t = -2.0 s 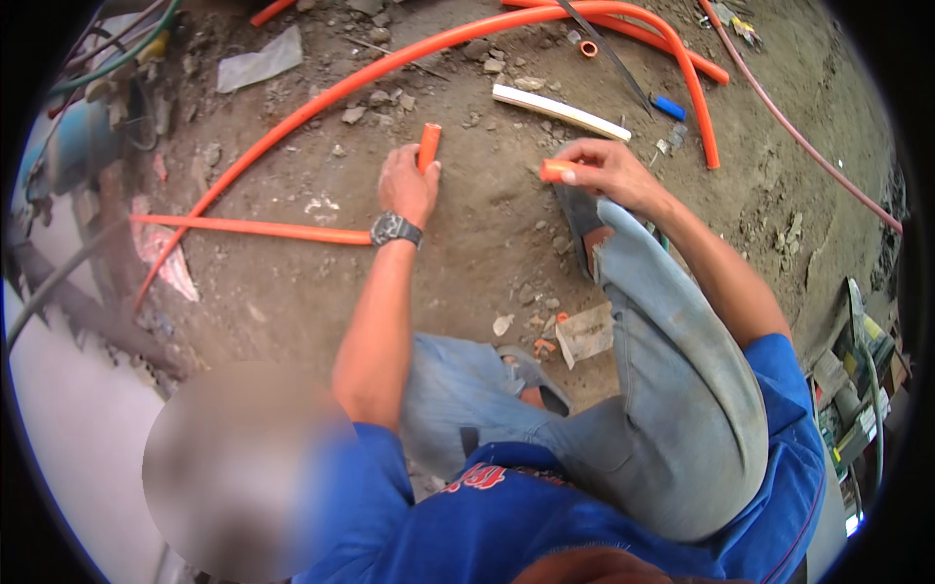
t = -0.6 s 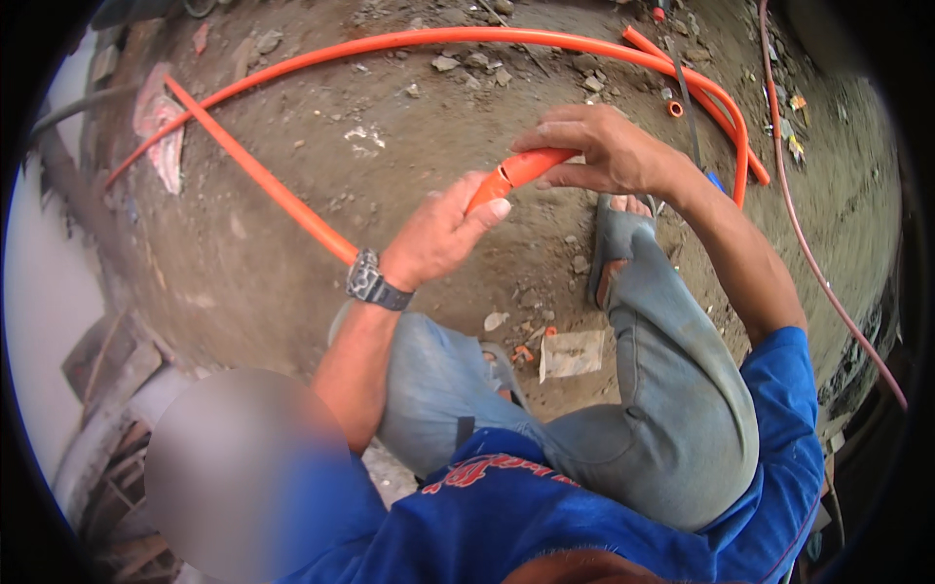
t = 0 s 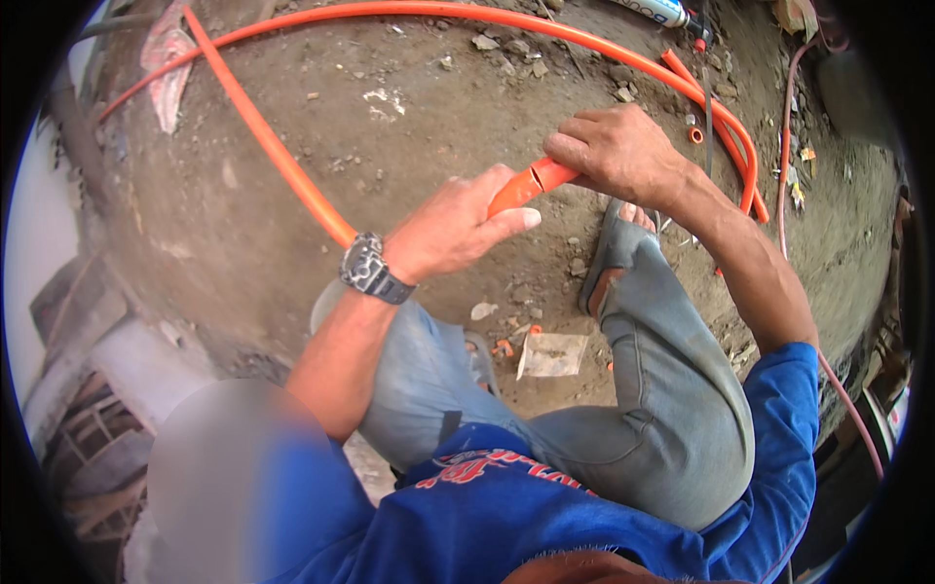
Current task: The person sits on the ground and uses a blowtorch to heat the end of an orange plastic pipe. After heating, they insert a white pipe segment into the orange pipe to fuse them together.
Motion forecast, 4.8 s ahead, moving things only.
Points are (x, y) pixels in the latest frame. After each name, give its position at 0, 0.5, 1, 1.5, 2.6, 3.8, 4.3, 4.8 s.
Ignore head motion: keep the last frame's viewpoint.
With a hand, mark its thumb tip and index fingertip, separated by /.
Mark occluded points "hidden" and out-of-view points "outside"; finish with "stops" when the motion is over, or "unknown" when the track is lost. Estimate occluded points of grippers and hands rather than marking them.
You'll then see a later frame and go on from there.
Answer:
L-shaped bent orange pipe: (297, 178) (302, 192) (304, 208) (303, 186) (331, 170) stops
short orange pipe sleeve: (555, 171) (552, 179) (544, 190) (540, 176) (533, 179) (540, 183) (549, 179) (538, 184)
left hand: (535, 221)/(511, 199) (533, 225)/(499, 211) (528, 227)/(491, 221) (524, 216)/(490, 206) (527, 209)/(503, 199) (528, 219)/(503, 211) stops
right hand: (565, 173)/(568, 151) (563, 178)/(565, 161) (560, 187)/(561, 172) (551, 197)/(535, 162) (564, 198)/(553, 179) (557, 203)/(561, 188) (526, 162)/(559, 187) (525, 165)/(550, 177)

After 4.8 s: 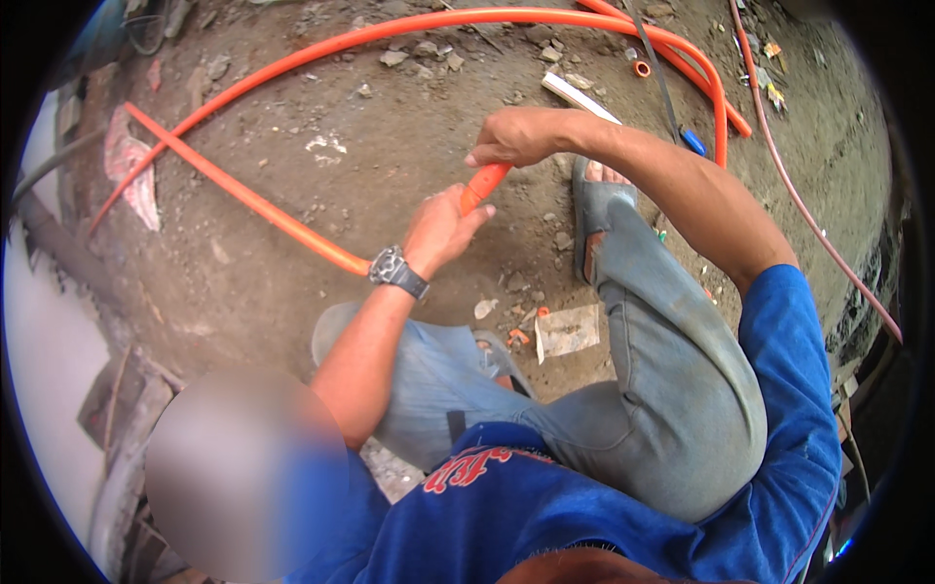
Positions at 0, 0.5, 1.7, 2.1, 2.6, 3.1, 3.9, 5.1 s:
L-shaped bent orange pipe: (298, 229) (296, 234) (298, 230) (299, 229) (298, 225) (300, 229) (300, 224) (307, 201)
short orange pipe sleeve: (489, 175) (485, 186) (491, 163) (491, 164) (491, 163) (482, 180) (477, 175) (521, 168)
left hand: (491, 210)/(467, 208) (491, 213)/(466, 213) (490, 202)/(466, 202) (491, 203)/(465, 202) (492, 200)/(467, 198) (491, 207)/(469, 201) (489, 199)/(465, 196) (491, 191)/(475, 185)
right hand: (469, 162)/(501, 163) (469, 172)/(493, 161) (482, 126)/(503, 153) (479, 129)/(502, 153) (477, 134)/(506, 151) (518, 197)/(516, 177) (493, 159)/(494, 154) (502, 200)/(494, 179)

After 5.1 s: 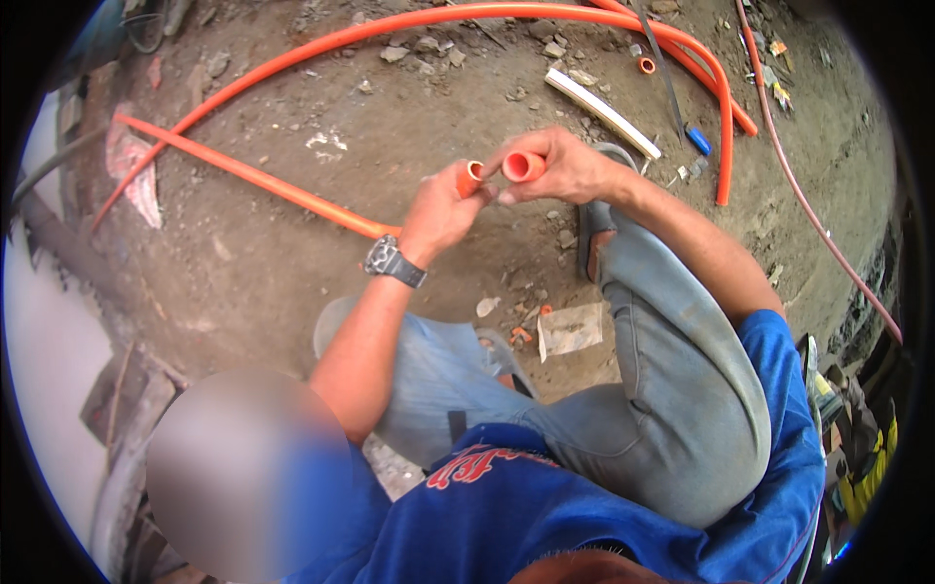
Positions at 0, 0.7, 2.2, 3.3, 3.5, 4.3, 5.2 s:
L-shaped bent orange pipe: (307, 200) (300, 203) (304, 187) (292, 203) (292, 204) (304, 186) (293, 177)
short orange pipe sleeve: (523, 166) (545, 148) (520, 133) (505, 136) (504, 136) (505, 165) (472, 112)
left hand: (493, 189)/(477, 183) (480, 195)/(462, 171) (485, 163)/(471, 139) (484, 173)/(473, 152) (484, 175)/(473, 156) (518, 181)/(503, 149) (474, 109)/(474, 94)
right hand: (504, 198)/(496, 177) (515, 137)/(507, 148) (528, 145)/(519, 129) (511, 146)/(500, 132) (513, 148)/(501, 134) (502, 151)/(509, 155) (621, 91)/(623, 104)

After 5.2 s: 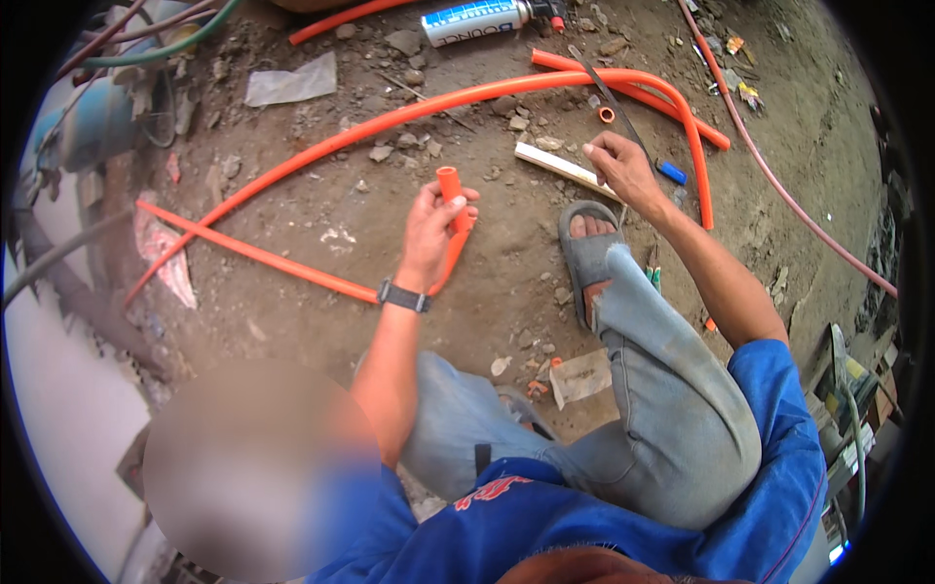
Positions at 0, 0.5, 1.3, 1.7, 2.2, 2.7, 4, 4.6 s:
short orange pipe sleeve: (454, 199) (456, 181) (466, 174) stops
blowtorch with blue and white gas canister: (489, 19) (489, 19) (489, 19) (464, 22) outside (508, 32) (351, 281) (360, 285)
left hand: (456, 197)/(455, 181) (458, 178)/(451, 167) (445, 185)/(430, 175) (413, 226)/(403, 219) (422, 217)/(415, 211) (448, 165)/(426, 129) (287, 275)/(312, 237) (275, 275)/(318, 232)
right hand: (587, 147)/(592, 159) (607, 97)/(613, 110) outside/(560, 24) outside/(545, 17) outside (523, 38)/(527, 41) (588, 176)/(597, 171) (596, 193)/(598, 175)

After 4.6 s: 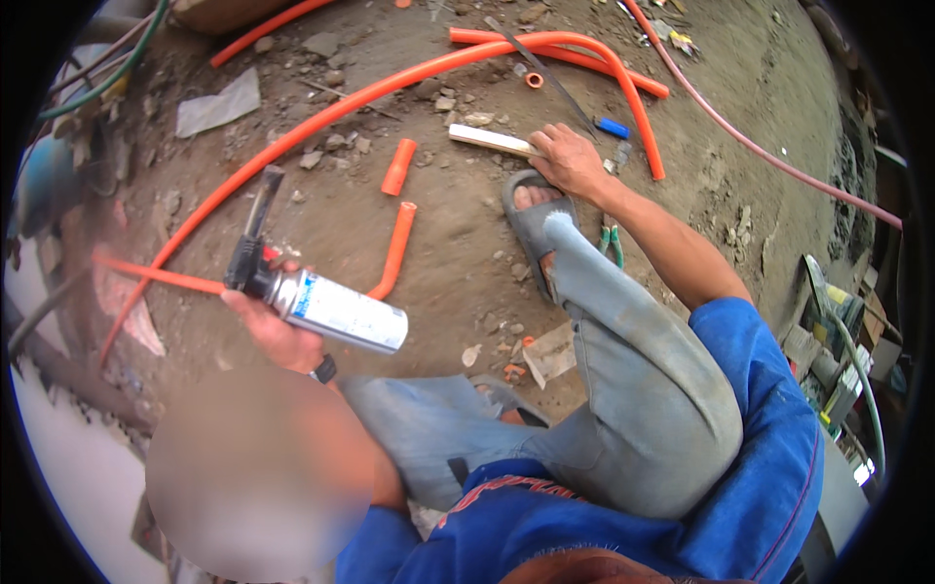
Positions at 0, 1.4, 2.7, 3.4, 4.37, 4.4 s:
blowtorch with blue and white gas canister: (310, 299) (355, 282) (395, 287) (374, 276) (471, 214) (477, 205)
blue lighter: (614, 128) (556, 144) (453, 163) (545, 108) (598, 97) (598, 97)
left hand: (221, 302)/(258, 252) (273, 244)/(310, 226) (307, 233)/(356, 219) (277, 248)/(321, 230) (391, 208)/(426, 208) (407, 208)/(436, 204)
right hand: (536, 164)/(535, 145) (551, 131)/(540, 123) (440, 136)/(433, 151) (533, 109)/(546, 110) (457, 230)/(457, 168) (460, 227)/(462, 166)

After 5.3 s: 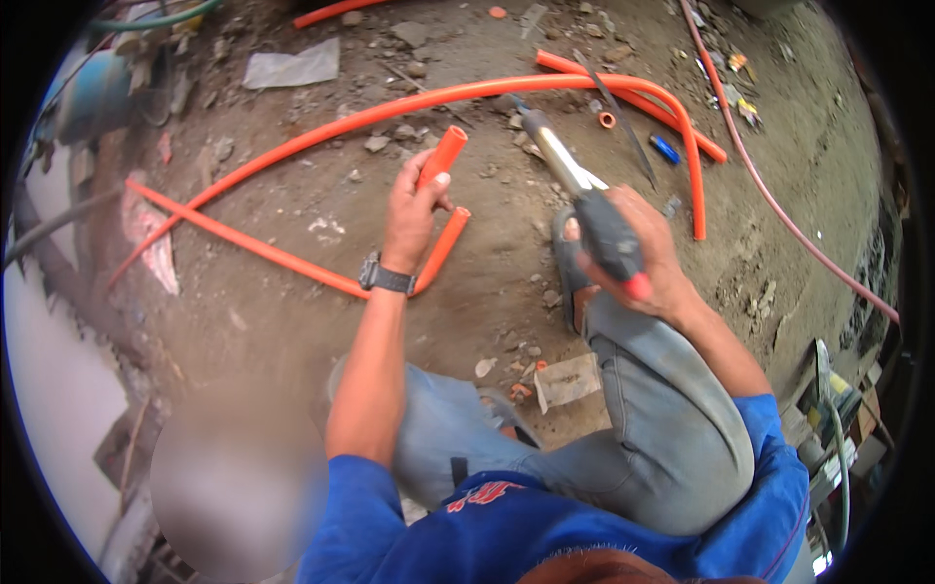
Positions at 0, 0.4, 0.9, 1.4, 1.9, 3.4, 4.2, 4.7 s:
short orange pipe sleeve: (441, 158) (388, 198) (389, 197) (391, 199) (403, 163) (410, 160) (414, 156) (414, 166)
blowtorch with blue and white gas canister: (614, 255) (580, 275) (576, 276) (579, 279) (580, 275) (565, 285) (571, 284) (573, 285)
left hand: (442, 178)/(438, 157) (358, 180)/(387, 206) (364, 182)/(395, 210) (365, 181)/(391, 202) (372, 177)/(414, 163) (445, 181)/(406, 173) (437, 182)/(421, 162) (439, 180)/(400, 169)
right hand: (580, 265)/(584, 217) (557, 308)/(558, 274) (550, 293)/(550, 268) (556, 308)/(558, 280) (557, 269)/(556, 246) (541, 245)/(535, 226) (549, 233)/(542, 225) (552, 234)/(544, 220)

